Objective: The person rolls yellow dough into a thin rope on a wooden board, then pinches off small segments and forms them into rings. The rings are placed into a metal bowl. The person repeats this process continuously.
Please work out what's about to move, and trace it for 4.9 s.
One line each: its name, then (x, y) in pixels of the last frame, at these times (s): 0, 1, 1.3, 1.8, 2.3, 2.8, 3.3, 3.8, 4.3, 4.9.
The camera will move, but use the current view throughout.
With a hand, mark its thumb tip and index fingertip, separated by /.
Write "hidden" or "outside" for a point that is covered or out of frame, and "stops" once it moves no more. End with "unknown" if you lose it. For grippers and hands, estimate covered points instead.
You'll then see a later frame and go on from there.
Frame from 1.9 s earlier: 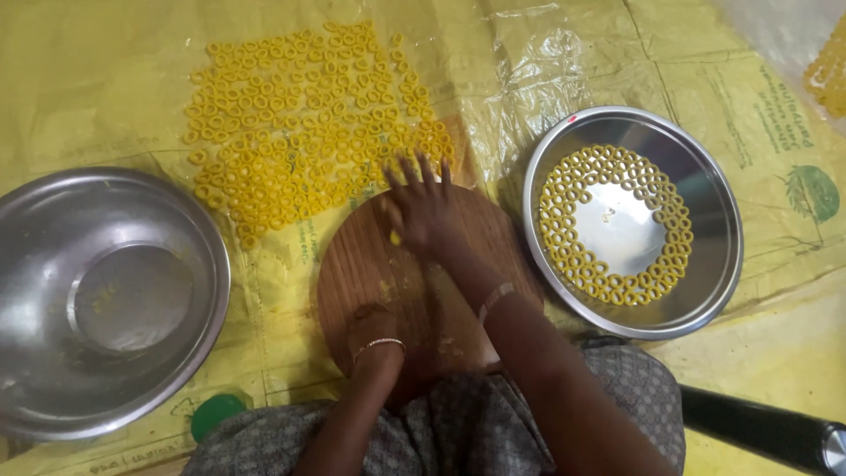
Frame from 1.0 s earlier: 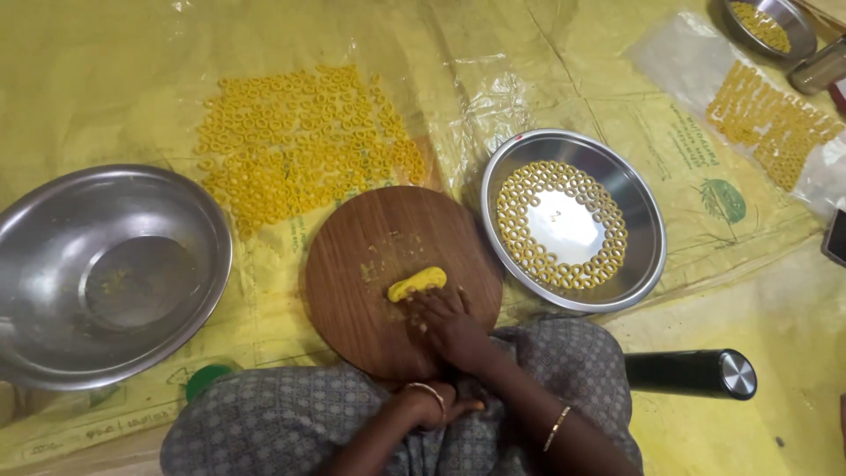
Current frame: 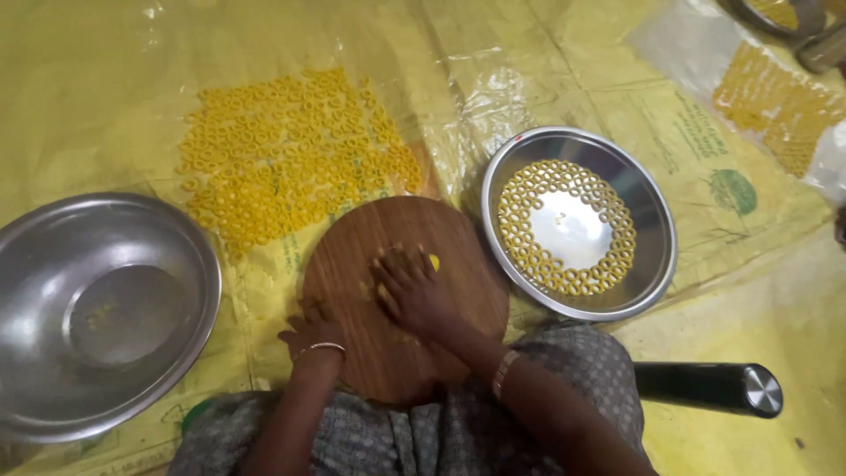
piece of yellow dough: (411, 275) (410, 286) (421, 293) (398, 246) (427, 305) (390, 244) (414, 297) (379, 245) (406, 307) (385, 272)
left hand: (338, 348)/(319, 309) (324, 331)/(300, 308) (329, 330)/(302, 310) (325, 328)/(302, 312) (330, 331)/(301, 306) (332, 325)/(304, 307) (326, 327)/(297, 307) stops
right hand: (382, 297)/(377, 263) (415, 301)/(406, 267) (433, 318)/(420, 287) (389, 222)/(395, 192) (443, 340)/(433, 313) (339, 217)/(340, 184) (400, 341)/(381, 307) (326, 224)/(324, 191) (405, 344)/(388, 319) (372, 266)/(369, 232)

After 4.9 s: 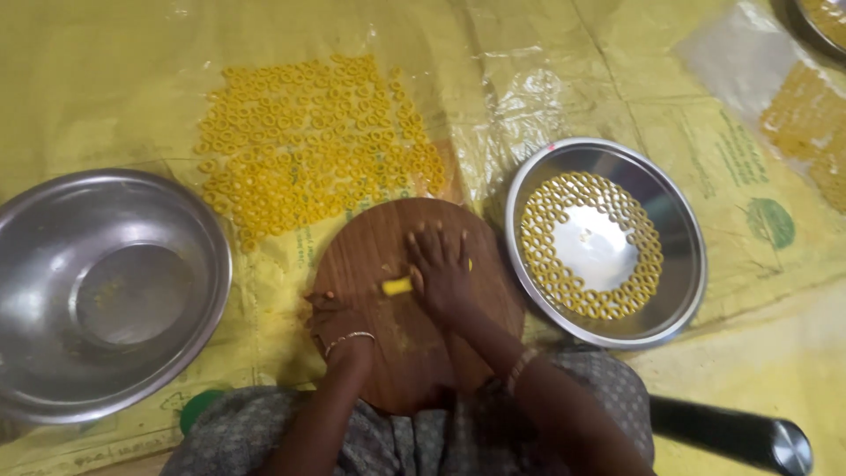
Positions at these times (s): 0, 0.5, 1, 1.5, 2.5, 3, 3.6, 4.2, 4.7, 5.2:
piece of yellow dough: (426, 279) (441, 296) (439, 283) (451, 287) (454, 288) (452, 278) (442, 277) (449, 312) (432, 273) (440, 308)
left hand: (347, 322)/(323, 301) (349, 321)/(322, 300) (351, 324)/(324, 306) (352, 324)/(326, 305) (356, 324)/(331, 305) (356, 322)/(332, 303) (363, 327)/(340, 307) (365, 325)/(345, 305) (361, 320)/(341, 297) (364, 328)/(348, 313)
right hand: (412, 272)/(412, 236) (451, 305)/(443, 272) (445, 282)/(444, 245) (462, 289)/(457, 258) (475, 285)/(472, 253) (466, 277)/(471, 242) (422, 267)/(420, 231) (445, 341)/(438, 303) (390, 259)/(388, 225) (417, 330)/(412, 294)

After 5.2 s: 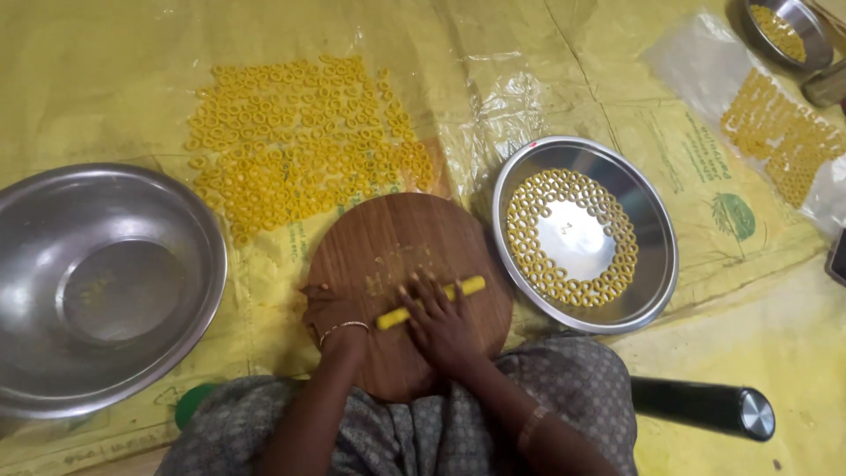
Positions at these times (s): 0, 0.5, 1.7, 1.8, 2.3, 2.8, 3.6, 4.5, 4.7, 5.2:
piece of yellow dough: (431, 301) (429, 265) (427, 256) (427, 263) (432, 312) (432, 247) (426, 261) (433, 267) (431, 244) (440, 310)
left hand: (355, 326)/(339, 312) (354, 327)/(338, 316) (347, 325)/(332, 309) (349, 325)/(335, 309) (356, 320)/(340, 304) (350, 318)/(331, 300) stops
right hand: (409, 323)/(403, 288) (374, 273)/(365, 241) (402, 215)/(405, 183) (399, 234)/(406, 200) (447, 332)/(449, 295) (441, 211)/(450, 182) (440, 235)/(436, 205) (458, 249)/(461, 218) (453, 208)/(454, 179) (472, 323)/(475, 286)

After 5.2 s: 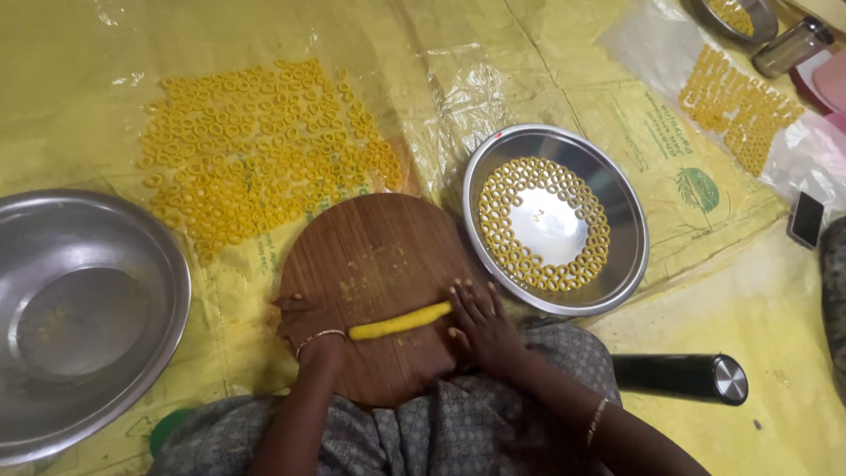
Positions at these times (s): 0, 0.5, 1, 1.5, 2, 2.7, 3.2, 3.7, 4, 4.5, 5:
piece of yellow dough: (416, 319) (401, 256) (417, 308) (405, 272) (413, 293) (396, 245) (418, 315) (386, 252) (401, 291) (404, 278) (396, 291)
left hand: (328, 327)/(305, 310) (323, 327)/(300, 308) (322, 317)/(300, 300) (325, 325)/(303, 306) (328, 321)/(304, 305) (329, 322)/(307, 302) (326, 331)/(314, 319) (328, 322)/(307, 304) (334, 320)/(321, 314) (325, 325)/(305, 305) (319, 318)/(306, 308)
right hand: (451, 329)/(450, 291) (383, 213)/(384, 181) (419, 326)/(413, 290) (356, 257)/(355, 221) (385, 317)/(377, 280) (333, 223)/(330, 189) (370, 370)/(353, 333) (314, 235)/(311, 201) (349, 330)/(345, 287) (374, 281)/(365, 248) (377, 300)/(383, 260)

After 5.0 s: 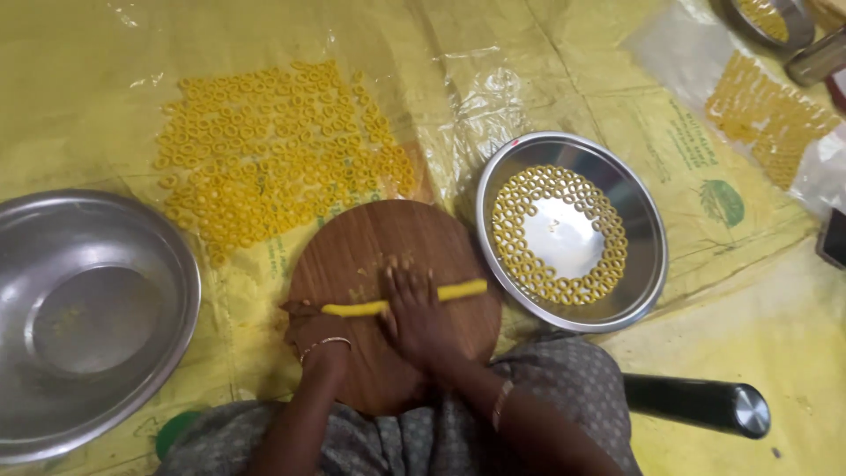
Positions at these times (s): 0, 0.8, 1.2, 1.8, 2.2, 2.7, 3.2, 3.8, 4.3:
piece of yellow dough: (404, 301) (401, 256) (405, 318) (397, 258) (404, 320) (397, 270) (407, 307) (410, 268) (409, 304)
left hand: (327, 324)/(314, 313) (318, 336)/(297, 318) (321, 327)/(304, 307) (324, 333)/(304, 316) (323, 329)/(304, 313) (321, 336)/(300, 317) (378, 339)/(365, 309) (461, 275)/(433, 230) (445, 352)/(424, 297)
right hand: (385, 310)/(392, 270) (398, 214)/(409, 184) (432, 340)/(425, 308) (415, 219)/(420, 186) (452, 343)/(455, 303) (433, 248)/(430, 216) (466, 305)/(464, 276) (474, 288)/(481, 257) (466, 296)/(467, 266)

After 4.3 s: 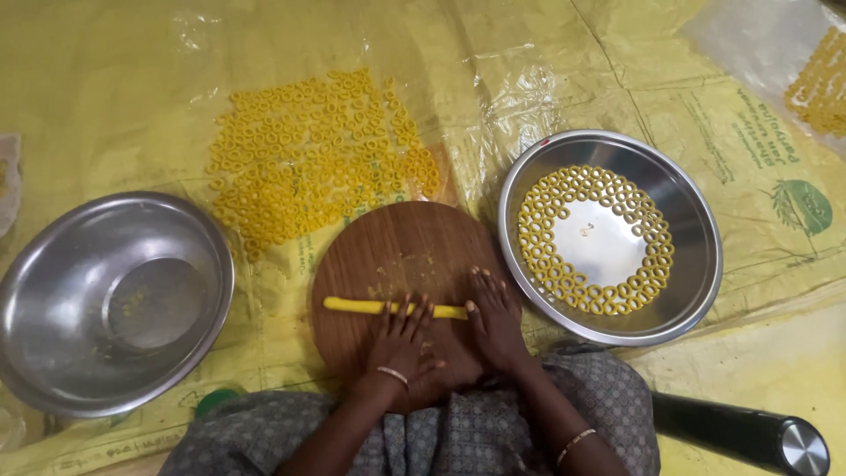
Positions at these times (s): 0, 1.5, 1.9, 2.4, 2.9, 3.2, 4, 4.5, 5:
piece of yellow dough: (414, 309) (412, 281) (402, 310) (406, 277) (407, 306) (408, 306) (415, 296) (425, 285) (416, 288)
left hand: (449, 360)/(432, 302) (429, 271)/(397, 227) (395, 355)/(366, 302) (381, 246)/(345, 211) (363, 335)/(349, 294) (345, 320)/(341, 299) (385, 319)/(391, 286) (389, 308)/(400, 285) (340, 349)/(331, 283)
right hand: (471, 304)/(474, 272) (456, 311)/(463, 275) (452, 316)/(459, 280) (452, 308)/(460, 272) (458, 317)/(466, 281) (473, 311)/(480, 296) (434, 340)/(441, 295) (463, 309)/(448, 283) (436, 284)/(435, 252)

